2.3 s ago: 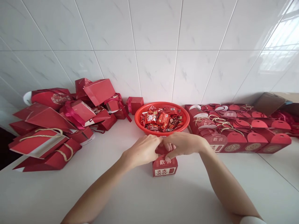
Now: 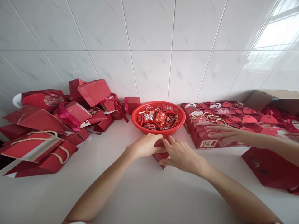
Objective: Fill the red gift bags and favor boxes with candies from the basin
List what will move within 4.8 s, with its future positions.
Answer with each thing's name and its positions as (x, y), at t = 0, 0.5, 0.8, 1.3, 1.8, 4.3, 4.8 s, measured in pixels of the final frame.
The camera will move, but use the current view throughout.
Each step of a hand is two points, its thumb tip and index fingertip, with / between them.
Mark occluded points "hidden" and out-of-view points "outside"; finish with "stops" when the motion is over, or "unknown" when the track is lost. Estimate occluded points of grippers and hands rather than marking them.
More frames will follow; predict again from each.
red favor box with Chinese characters: (162, 155) (161, 155) (161, 154) (200, 140) (204, 135) (208, 134) (208, 134)
red gift bag with picture panel: (40, 120) (40, 120) (40, 120) (40, 120) (40, 120) (64, 129) (113, 128)
left hand: (166, 150)/(161, 148) (166, 150)/(163, 147) (166, 148)/(162, 148) (159, 148)/(158, 141) (157, 149)/(156, 142) (72, 111)/(66, 105) (108, 116)/(106, 112)
right hand: (162, 162)/(163, 147) (160, 157)/(162, 145) (161, 155)/(162, 145) (199, 139)/(204, 135) (203, 135)/(210, 130) (179, 162)/(178, 166) (179, 163)/(177, 166)

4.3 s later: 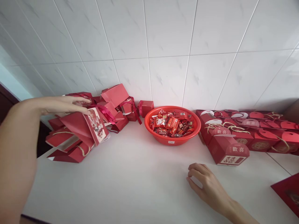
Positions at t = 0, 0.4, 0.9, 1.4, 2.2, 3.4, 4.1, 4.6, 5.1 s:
red favor box with cord handles: (108, 112) (105, 114) (103, 116) (143, 140) (183, 161) (179, 160) (175, 163) (174, 164) (173, 166)
red gift bag with picture panel: (89, 126) (127, 129) (133, 124) stops
left hand: (97, 112)/(93, 105) (124, 117)/(122, 114) (112, 111)/(99, 110) (137, 148)/(150, 120) (172, 150)/(185, 153) (176, 135)/(179, 134) (165, 148)/(176, 152) (170, 160)/(179, 148) (162, 170)/(159, 152)
right hand: (191, 175)/(189, 179) (191, 176)/(188, 179) (191, 177)/(188, 180) (184, 176)/(181, 171) (189, 170)/(195, 146) unknown

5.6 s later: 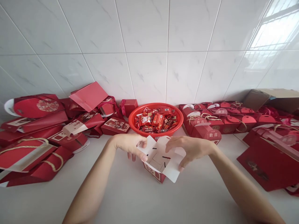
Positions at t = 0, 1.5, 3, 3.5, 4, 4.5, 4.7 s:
handful of red wrapped candies: hidden (158, 117) (168, 110) (164, 112) (167, 112) (171, 112) (171, 112)
left hand: (147, 162)/(143, 148) (160, 119)/(158, 124) (155, 123)/(159, 123) (157, 117)/(159, 112) (153, 117)/(158, 113) (157, 135)/(160, 131) (159, 134)/(159, 130)
right hand: (180, 172)/(165, 155) (157, 117)/(159, 117) (167, 108)/(169, 111) (163, 111)/(164, 113) (164, 111)/(166, 112) (171, 107)/(171, 109) (172, 106)/(172, 108)

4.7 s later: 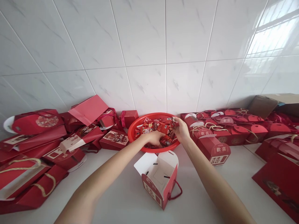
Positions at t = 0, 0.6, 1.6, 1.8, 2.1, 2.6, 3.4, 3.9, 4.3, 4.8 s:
handful of red wrapped candies: (173, 123) (178, 123) (179, 123) (180, 124) (180, 124) (179, 124) (179, 123) (179, 123) (179, 122) (172, 121)
left hand: (161, 148)/(161, 144) (162, 133)/(166, 135) (161, 127)/(157, 130) (164, 123)/(162, 128) (168, 129)/(170, 123) (173, 132)/(177, 125) (167, 130)/(176, 125) (167, 131)/(172, 129) (163, 122)/(167, 120) (166, 124)/(166, 120)
right hand: (173, 118)/(174, 119) (179, 116)/(179, 118) (182, 117)/(182, 118) (183, 117)/(184, 119) (184, 117)/(184, 119) (185, 117)/(185, 119) (183, 117)/(183, 118) (183, 117)/(183, 118) (182, 117)/(182, 117) (176, 116)/(177, 116)

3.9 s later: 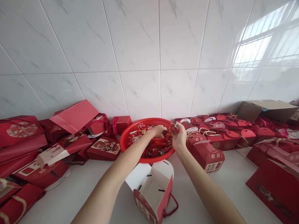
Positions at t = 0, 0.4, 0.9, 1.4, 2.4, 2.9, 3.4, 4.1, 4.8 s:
red favor box with cord handles: (153, 194) (153, 194) (153, 194) (153, 194) (153, 194) (153, 194) (156, 197) (153, 203) (155, 201)
handful of red wrapped candies: (174, 129) (174, 129) (167, 127) (171, 126) (171, 127) (171, 124) (154, 169) (150, 201) (152, 214)
left hand: (162, 138)/(167, 135) (158, 128)/(162, 126) (161, 131)/(161, 126) (151, 127)/(154, 123) (160, 133)/(163, 133) (153, 137)/(155, 135) (143, 200)/(145, 183) (136, 214)/(146, 179) (140, 198)/(147, 166)
right hand: (178, 123)/(177, 124) (177, 123)/(177, 124) (171, 123)/(171, 122) (174, 122)/(176, 123) (174, 122)/(176, 123) (175, 120)/(174, 118) (155, 169)/(149, 165) (151, 177)/(144, 182) (161, 185)/(158, 183)

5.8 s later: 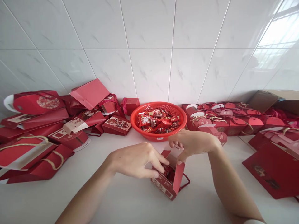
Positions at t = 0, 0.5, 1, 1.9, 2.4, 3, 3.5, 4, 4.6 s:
red favor box with cord handles: (168, 177) (168, 177) (168, 177) (163, 168) (160, 163) (161, 162) (161, 162) (166, 153) (173, 157)
left hand: (161, 175)/(168, 183) (162, 182)/(166, 179) (166, 177)/(162, 163) (164, 171)/(154, 161) (161, 165)/(151, 156) (163, 162)/(161, 150) (157, 141)/(158, 142) (165, 134)/(167, 128) (174, 152)/(167, 148)
right hand: (176, 164)/(173, 150) (172, 161)/(170, 149) (171, 159)/(165, 152) (175, 159)/(179, 158) (176, 165)/(175, 161) (173, 160)/(165, 156) (165, 153)/(162, 151) (163, 140)/(170, 141) (174, 137)/(180, 140)

